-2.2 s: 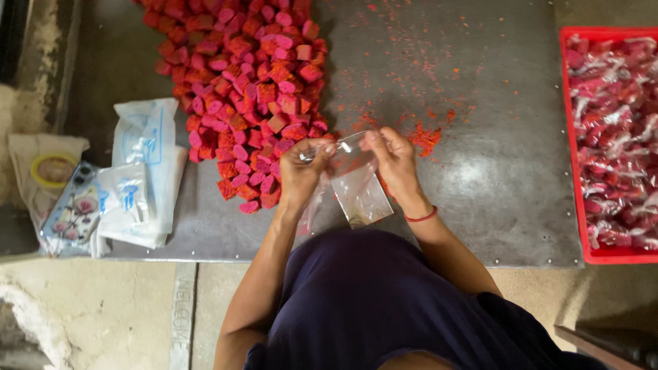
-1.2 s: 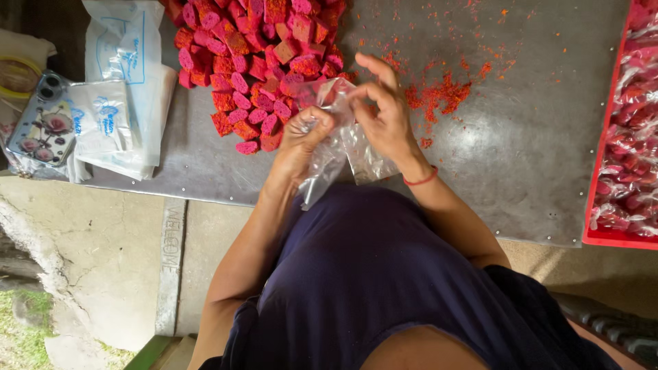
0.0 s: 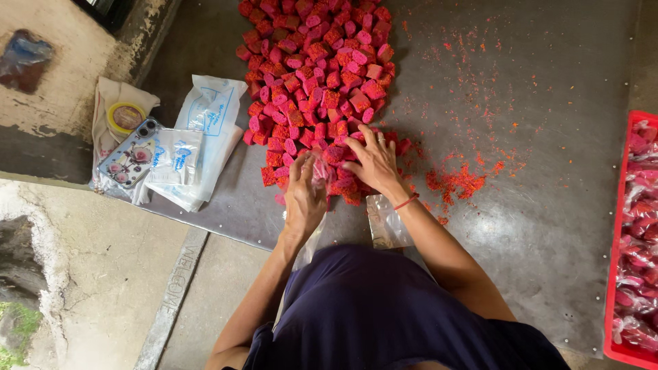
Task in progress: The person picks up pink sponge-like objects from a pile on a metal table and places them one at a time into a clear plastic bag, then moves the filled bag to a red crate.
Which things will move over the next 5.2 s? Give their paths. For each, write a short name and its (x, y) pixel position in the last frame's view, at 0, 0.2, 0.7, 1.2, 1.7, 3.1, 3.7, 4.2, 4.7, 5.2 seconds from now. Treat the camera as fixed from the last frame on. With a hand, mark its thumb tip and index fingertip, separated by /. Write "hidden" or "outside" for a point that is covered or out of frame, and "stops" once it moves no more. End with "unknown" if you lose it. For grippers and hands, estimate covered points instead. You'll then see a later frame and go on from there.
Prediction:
clear plastic bag: (317, 185) (317, 187) (313, 189) (342, 167) (367, 166) (412, 171) (380, 185) (401, 197) (393, 191) (416, 197)
handful of pink sponge-like pieces: hidden (366, 147) (377, 152) (381, 179) (391, 152) (420, 175) (394, 184) (403, 202) (404, 184) (421, 190)
left hand: (318, 184)/(313, 155) (315, 194)/(326, 181) (306, 193)/(306, 174) (362, 183)/(363, 149) (381, 174)/(379, 142) (400, 150)/(405, 144) (398, 154)/(397, 155) (406, 180)/(403, 169) (409, 170)/(411, 166) (411, 174)/(416, 170)
right hand: (352, 163)/(351, 140) (365, 157)/(356, 141) (373, 160)/(373, 136) (382, 164)/(364, 158) (386, 164)/(394, 138) (439, 166)/(445, 158) (404, 183)/(400, 181) (415, 163)/(408, 159) (408, 175)/(409, 162) (443, 193)/(443, 191)

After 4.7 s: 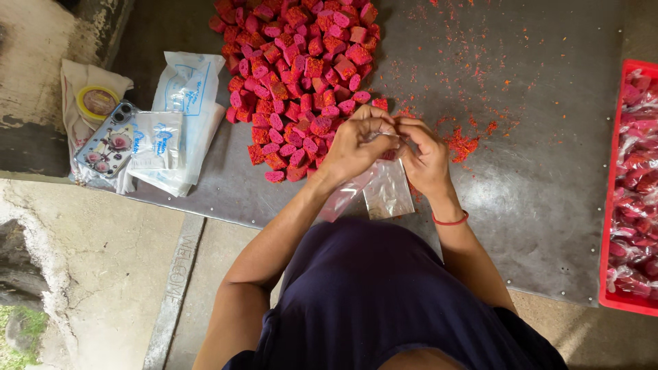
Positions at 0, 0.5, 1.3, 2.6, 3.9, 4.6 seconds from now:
clear plastic bag: (378, 159) (403, 165) hidden hidden hidden hidden
clear plastic bag: hidden hidden (363, 184) (397, 168) (343, 116) (370, 135)
handful of pink sponge-like pieces: (389, 152) (408, 157) hidden hidden hidden hidden
handful of pink sponge-like pieces: hidden hidden hidden hidden (403, 111) (395, 132)
left hand: (393, 137)/(395, 132) (397, 142)/(401, 137) (366, 156)/(365, 141) (393, 149)/(392, 151) (333, 131)/(332, 96) (387, 143)/(382, 108)
right hand: (393, 143)/(393, 128) (430, 159)/(430, 156) outside (428, 143)/(441, 137) (394, 117)/(400, 107) (410, 120)/(397, 115)

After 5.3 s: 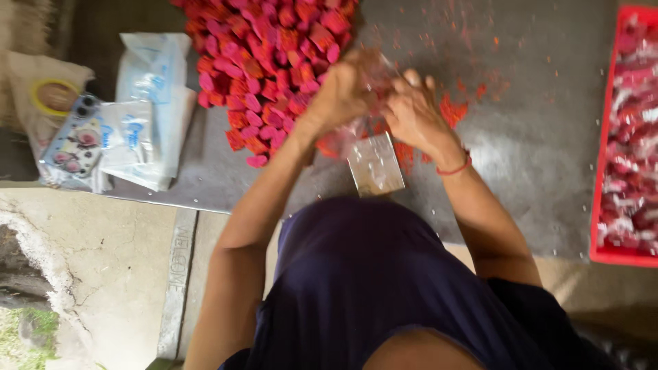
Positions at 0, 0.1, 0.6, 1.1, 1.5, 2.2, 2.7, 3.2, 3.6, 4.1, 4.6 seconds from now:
clear plastic bag: (365, 103) (352, 107) (415, 55) (370, 121) (385, 107) (402, 124) (641, 204) hidden hidden hidden hidden
clear plastic bag: hidden hidden hidden hidden hidden hidden (389, 161) (413, 131) (394, 134) (383, 158) (377, 154)
handful of pink sponge-like pieces: (344, 139) (326, 139) (423, 34) (380, 123) (398, 124) (403, 125) (641, 204) hidden hidden hidden hidden
left hand: (380, 97)/(381, 66) (376, 91)/(375, 53) (392, 83)/(392, 74) (380, 94)/(385, 101) (398, 104)/(409, 91) (395, 105)/(396, 101) (396, 137)/(398, 103) (423, 116)/(420, 102) (385, 118)/(382, 123) (378, 144)/(380, 145) (373, 136)/(372, 140)
right hand: (388, 111)/(384, 101) (392, 106)/(398, 105) (448, 82)/(444, 84) (398, 94)/(395, 92) (415, 95)/(407, 94) (434, 121)/(432, 119) outside (437, 134)/(433, 124) (443, 113)/(441, 123) (398, 135)/(402, 118) (389, 137)/(398, 140)

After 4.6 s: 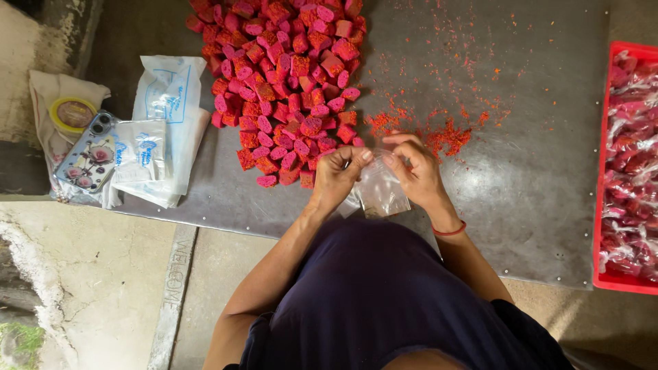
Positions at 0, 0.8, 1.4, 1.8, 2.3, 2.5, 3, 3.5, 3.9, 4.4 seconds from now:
clear plastic bag: (374, 175) (366, 180) (254, 153) (270, 151) (276, 152) (271, 148) (293, 138) (313, 122) (299, 124) (365, 106)
handful of pink sponge-like pieces: hidden hidden hidden (364, 136) (360, 129) (357, 125) (352, 114) (381, 106) (400, 116) (426, 119)
left hand: (370, 157)/(369, 161) (363, 164)/(366, 165) (226, 160)/(226, 153) (252, 156)/(255, 134) (253, 164)/(263, 143) (249, 161)/(255, 141) (289, 147)/(287, 131) (323, 130)/(323, 109) (308, 138)/(302, 113) (369, 124)/(368, 90)
right hand: (386, 159)/(394, 161) (374, 163)/(378, 159) (348, 163)/(333, 124) (374, 140)/(371, 120) (358, 140)/(340, 115) (362, 143)/(343, 115) (348, 129)/(339, 108) (380, 114)/(377, 86) (388, 117)/(393, 104) (443, 102)/(427, 103)

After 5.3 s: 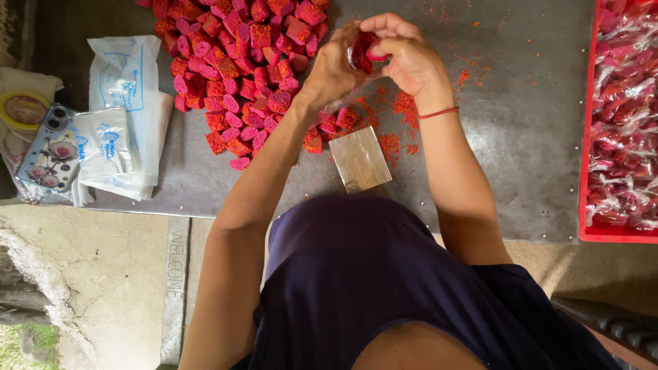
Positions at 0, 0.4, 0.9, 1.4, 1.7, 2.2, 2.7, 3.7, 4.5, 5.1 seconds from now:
clear plastic bag: (352, 67) (354, 38) (297, 43) (303, 79) (297, 83) (294, 29) (311, 29) (345, 96) (335, 121) (368, 114)
handful of pink sponge-like pieces: (366, 51) (357, 48) (304, 25) (312, 77) (306, 81) (299, 43) (323, 37) (346, 104) (337, 127) (368, 120)
left hand: (363, 72)/(360, 22) (364, 35)/(369, 2) (299, 56)/(290, 10) (294, 86)/(297, 63) (287, 88)/(298, 63) outside outside (318, 66)/(322, 57) (331, 97)/(340, 100) (370, 90)/(375, 88)
right hand: (375, 46)/(366, 30) (406, 7)/outside (408, 188)/(441, 148) (385, 88)/(387, 65) (396, 116)/(390, 102) (428, 100)/(419, 95) outside (374, 72)/(372, 64) (348, 102)/(340, 99) (376, 99)/(377, 90)

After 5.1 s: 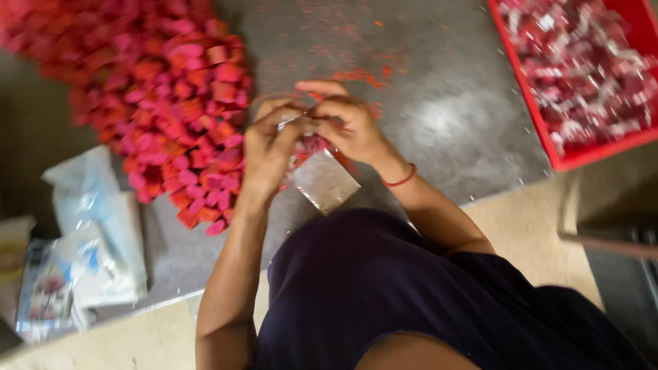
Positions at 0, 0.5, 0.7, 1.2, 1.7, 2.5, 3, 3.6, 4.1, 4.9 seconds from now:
clear plastic bag: (308, 139) (352, 145) (456, 105) (587, 91) hidden hidden hidden hidden hidden hidden
clear plastic bag: hidden hidden (299, 179) (320, 172) (320, 126) (225, 152) (182, 194) (229, 147) (245, 148) (289, 142)
handful of pink sponge-like pieces: (311, 144) (351, 151) (455, 107) (587, 91) hidden hidden hidden hidden hidden hidden
handful of pink sponge-like pieces: hidden hidden hidden hidden hidden (290, 155) (279, 169) (298, 149) (315, 147) (298, 141)
left hand: (299, 119)/(305, 115) (320, 124)/(319, 122) (312, 131)/(312, 124) (316, 138)/(314, 115) (300, 120)/(292, 103) (185, 147)/(183, 141) (196, 184)/(164, 164) (277, 162)/(265, 119) (291, 151)/(287, 119) (299, 152)/(280, 119)
right hand: (311, 124)/(308, 116) (378, 123)/(374, 119) (491, 104)/(485, 105) (402, 101)/(394, 96) (340, 107)/(337, 110) (284, 141)/(284, 123) (277, 181)/(261, 155) (290, 120)/(278, 137) (310, 121)/(297, 130) (305, 136)/(285, 125)

